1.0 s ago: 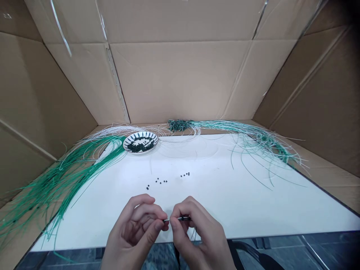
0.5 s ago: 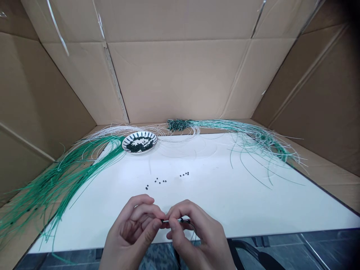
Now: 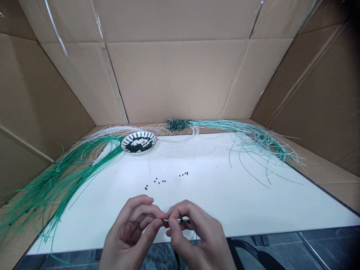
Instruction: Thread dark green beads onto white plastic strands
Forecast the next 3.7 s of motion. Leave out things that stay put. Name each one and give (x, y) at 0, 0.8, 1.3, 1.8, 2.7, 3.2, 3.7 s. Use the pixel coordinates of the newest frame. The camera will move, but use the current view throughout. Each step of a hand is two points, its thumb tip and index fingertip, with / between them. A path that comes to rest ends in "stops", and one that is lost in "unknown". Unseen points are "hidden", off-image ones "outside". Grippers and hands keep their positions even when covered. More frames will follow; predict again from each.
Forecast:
white plastic strand with beads: (179, 220) (178, 218) (177, 218) (174, 220) (177, 210) (179, 216) (179, 217)
left hand: (166, 212)/(153, 203) (167, 211)/(158, 200) (167, 210)/(162, 201) (165, 212)/(160, 204) (165, 205)/(157, 199) unknown
right hand: (172, 222)/(168, 226) (169, 218)/(167, 225) (167, 217)/(168, 224) (166, 219)/(165, 228) (167, 206)/(166, 215) (169, 212)/(171, 222) (167, 214)/(168, 228)

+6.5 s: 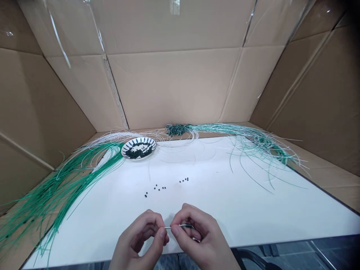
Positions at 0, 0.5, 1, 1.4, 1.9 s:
white plastic strand with beads: (182, 225) (186, 205) (185, 209) (183, 209) (182, 211)
right hand: (170, 229)/(173, 234) (176, 202)/(178, 211) (174, 207)/(178, 215) (173, 209)/(176, 216) (171, 210)/(174, 217)

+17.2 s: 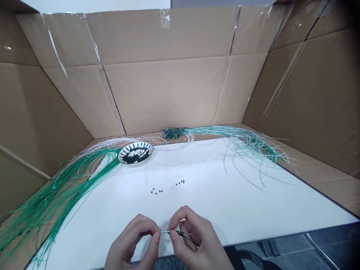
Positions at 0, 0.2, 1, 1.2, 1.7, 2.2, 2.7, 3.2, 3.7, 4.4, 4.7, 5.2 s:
white plastic strand with beads: (178, 232) (179, 221) (191, 208) (190, 207) (190, 208) (190, 210) (190, 210) (181, 210) (164, 218) (167, 226) stops
small bunch of dark green beads: (156, 191) (156, 191) (156, 191) (157, 192) (160, 191) (161, 192) (161, 200) (161, 211) (148, 218) (153, 225) (155, 226) (155, 227)
right hand: (166, 236)/(168, 234) (169, 218)/(171, 222) (179, 204)/(184, 210) (179, 205)/(184, 210) (179, 205)/(183, 211) (180, 206)/(183, 212) (179, 206)/(183, 213) (171, 204)/(173, 212) (154, 214)/(154, 222) (157, 227)/(157, 231) (156, 227)/(159, 233) (156, 230)/(158, 233)

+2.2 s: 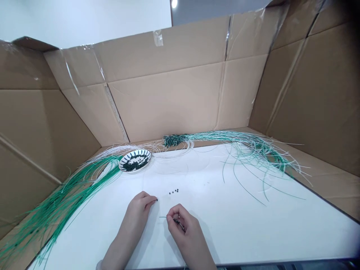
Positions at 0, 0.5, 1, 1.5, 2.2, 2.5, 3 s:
white plastic strand with beads: (176, 221) (176, 220) (166, 220) (145, 227) (146, 236) stops
small bunch of dark green beads: (156, 200) (153, 208) (149, 219) (134, 225) (137, 233) stops
left hand: (156, 198)/(157, 201) (161, 197)/(159, 201) (148, 213)/(150, 209) (128, 220)/(135, 220) (132, 230)/(134, 233) stops
right hand: (165, 216)/(169, 222) (165, 216)/(169, 223) (157, 213)/(159, 222) (136, 223)/(137, 230) (136, 235)/(136, 239) (136, 235)/(138, 242) (136, 238)/(138, 241)

